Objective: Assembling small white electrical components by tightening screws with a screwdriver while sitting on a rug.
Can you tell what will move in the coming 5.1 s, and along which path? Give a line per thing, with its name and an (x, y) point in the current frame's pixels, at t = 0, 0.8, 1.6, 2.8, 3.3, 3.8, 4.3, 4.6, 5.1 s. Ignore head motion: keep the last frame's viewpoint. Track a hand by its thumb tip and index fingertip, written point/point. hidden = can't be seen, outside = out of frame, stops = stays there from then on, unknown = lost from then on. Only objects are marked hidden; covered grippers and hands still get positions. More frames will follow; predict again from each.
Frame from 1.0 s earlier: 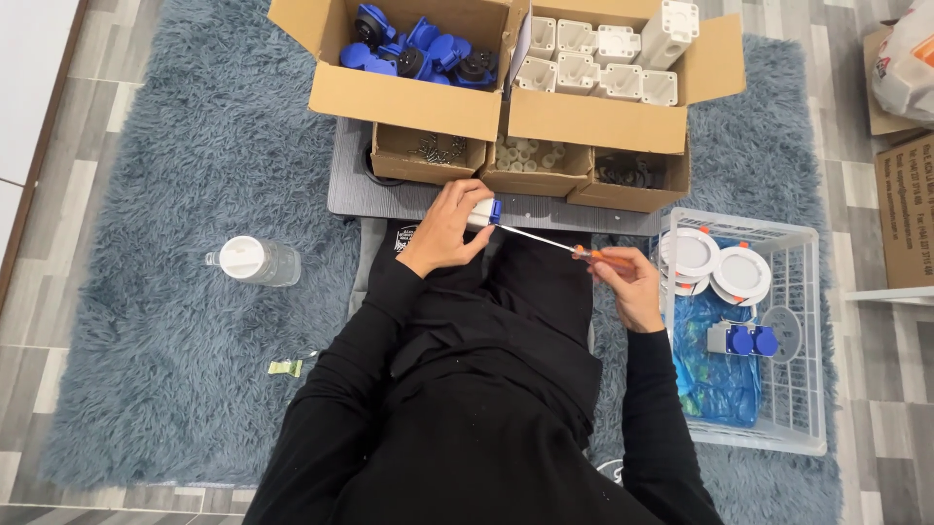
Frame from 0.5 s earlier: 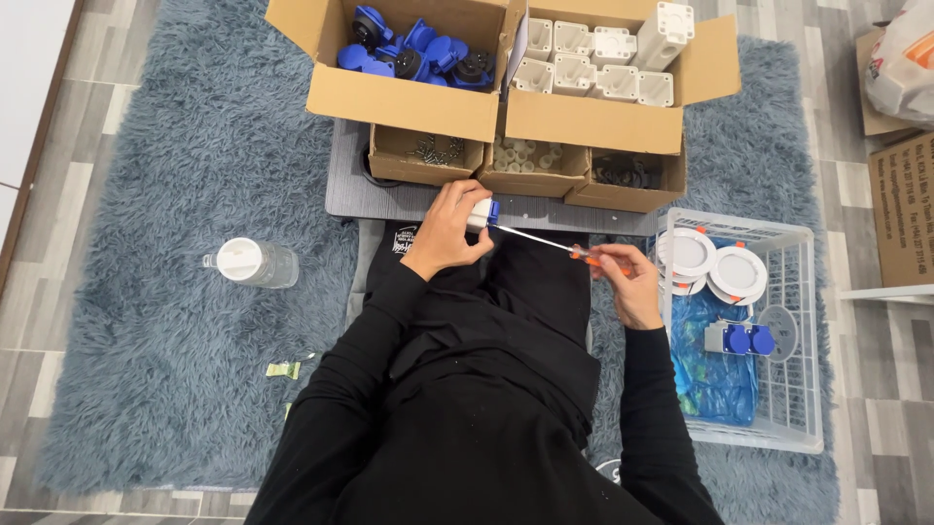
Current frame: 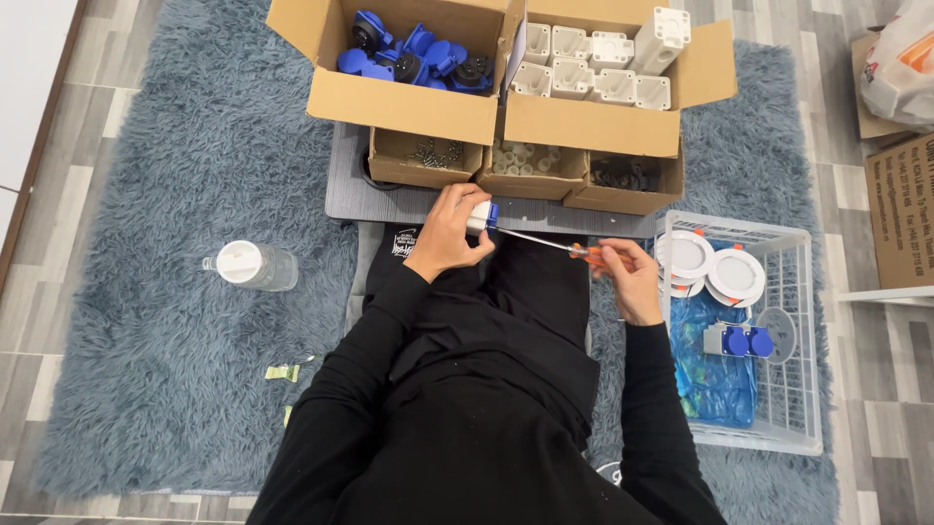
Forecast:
right hand: (606, 248)/(603, 238) (611, 242)/(593, 239) (600, 253)/(606, 238) (612, 239)/(601, 234) (615, 238)/(601, 236) (618, 237)/(601, 236) (619, 234)/(604, 231) (607, 248)/(614, 231) (607, 252)/(614, 236)

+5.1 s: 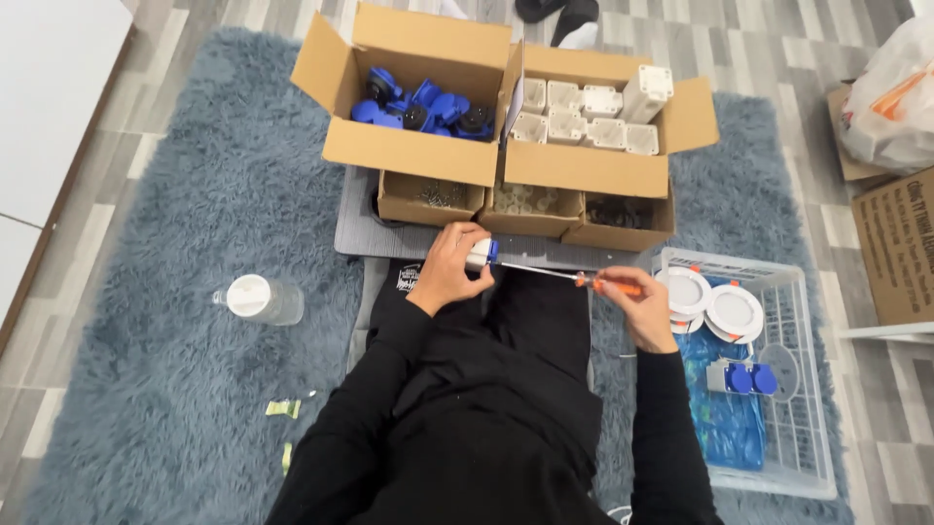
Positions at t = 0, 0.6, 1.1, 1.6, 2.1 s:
right hand: (602, 284)/(608, 268) (602, 278)/(602, 264) (615, 262)/(602, 260) (606, 271)/(599, 264) (617, 280)/(610, 273)

